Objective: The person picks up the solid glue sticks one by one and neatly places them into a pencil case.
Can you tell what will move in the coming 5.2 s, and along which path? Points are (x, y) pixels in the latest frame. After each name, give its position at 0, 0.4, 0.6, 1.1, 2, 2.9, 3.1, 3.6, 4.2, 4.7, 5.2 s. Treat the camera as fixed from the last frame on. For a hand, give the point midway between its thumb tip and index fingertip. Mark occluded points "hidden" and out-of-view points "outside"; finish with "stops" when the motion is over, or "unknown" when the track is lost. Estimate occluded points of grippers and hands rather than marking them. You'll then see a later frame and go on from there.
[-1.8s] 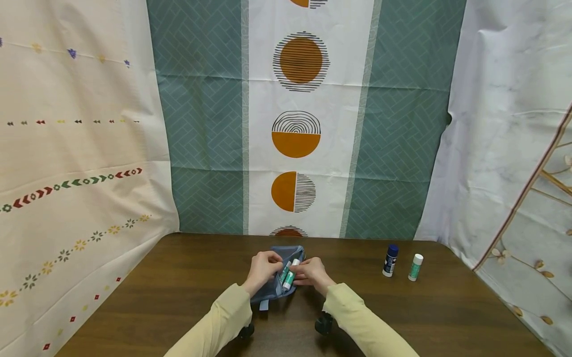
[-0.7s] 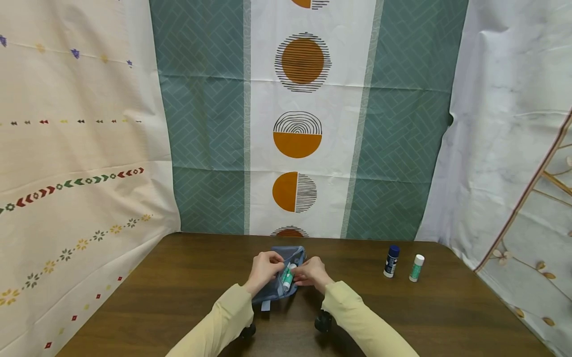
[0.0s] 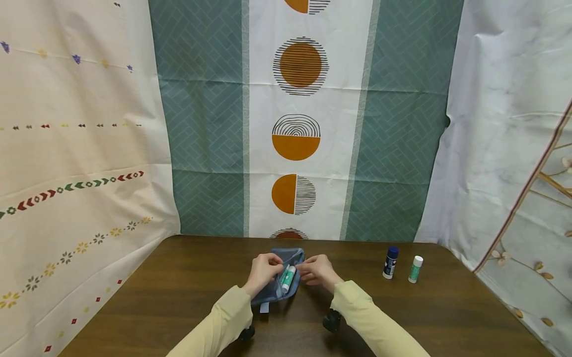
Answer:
right hand: (296, 268) (302, 265) (307, 262) (318, 258) (334, 246) (342, 244) (343, 243) (349, 240) (356, 237) (366, 234) (376, 234)

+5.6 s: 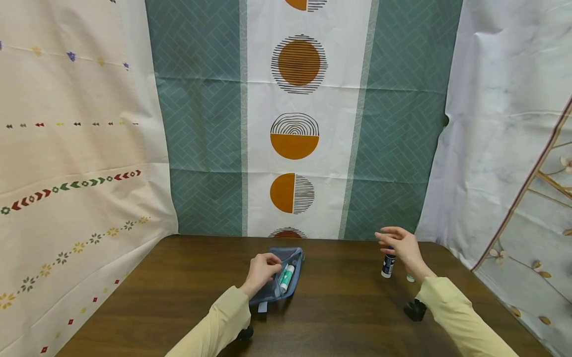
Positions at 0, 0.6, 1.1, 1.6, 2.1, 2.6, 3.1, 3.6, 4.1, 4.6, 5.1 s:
dark blue glue stick: (388, 263) (388, 263) (388, 263) (388, 263) (388, 263) (389, 261) (388, 261) (388, 262) (389, 262) (381, 259) (375, 256)
right hand: (381, 234) (385, 233) (390, 236) (389, 243) (389, 247) (388, 250) (388, 252) (390, 256) (390, 258) (382, 253) (376, 251)

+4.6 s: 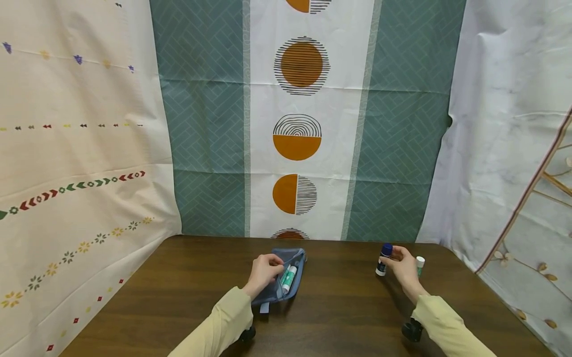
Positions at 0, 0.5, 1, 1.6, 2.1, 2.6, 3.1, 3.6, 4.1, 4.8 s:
dark blue glue stick: (383, 260) (378, 258) (372, 254) (362, 253) (356, 250) (350, 250) (346, 250) (341, 251) (338, 253) (334, 254)
right hand: (385, 254) (379, 252) (374, 248) (363, 246) (356, 245) (350, 245) (346, 245) (341, 245) (337, 247) (333, 248)

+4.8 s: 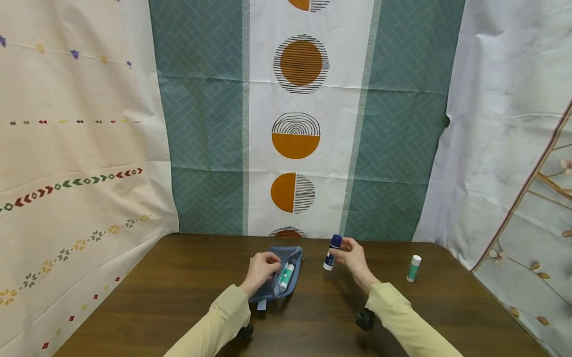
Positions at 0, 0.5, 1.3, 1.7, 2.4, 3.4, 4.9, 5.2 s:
dark blue glue stick: (332, 253) (329, 253) (322, 255) (318, 257) (313, 262) (302, 267) (294, 274) (294, 275)
right hand: (331, 246) (329, 247) (321, 248) (318, 249) (313, 253) (301, 259) (291, 268) (291, 269)

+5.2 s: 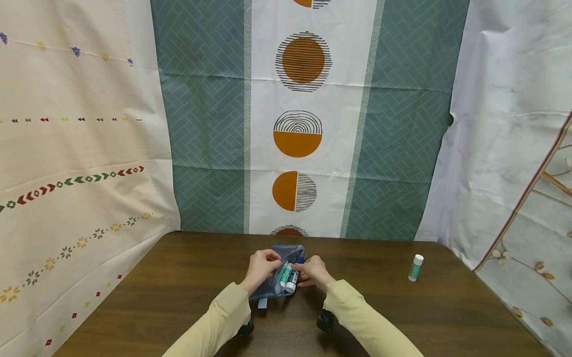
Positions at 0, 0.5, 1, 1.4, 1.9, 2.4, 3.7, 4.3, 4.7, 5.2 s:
right hand: (293, 268) (291, 272) (289, 272) (293, 270) (301, 267) (313, 262) (332, 249) (340, 245) (344, 244) (349, 243)

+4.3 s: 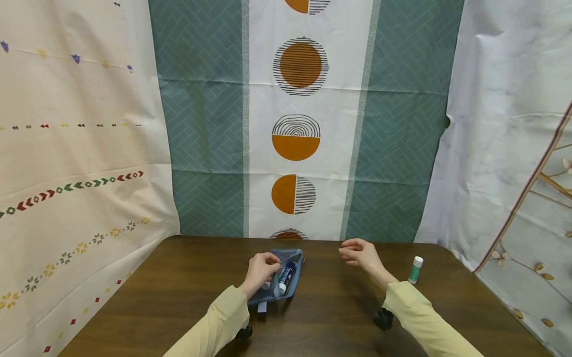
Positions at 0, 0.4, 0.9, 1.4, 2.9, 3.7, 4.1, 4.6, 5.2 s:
right hand: (340, 248) (343, 247) (348, 245) (355, 242) (383, 229) (403, 227) (408, 229) (414, 235) (418, 243)

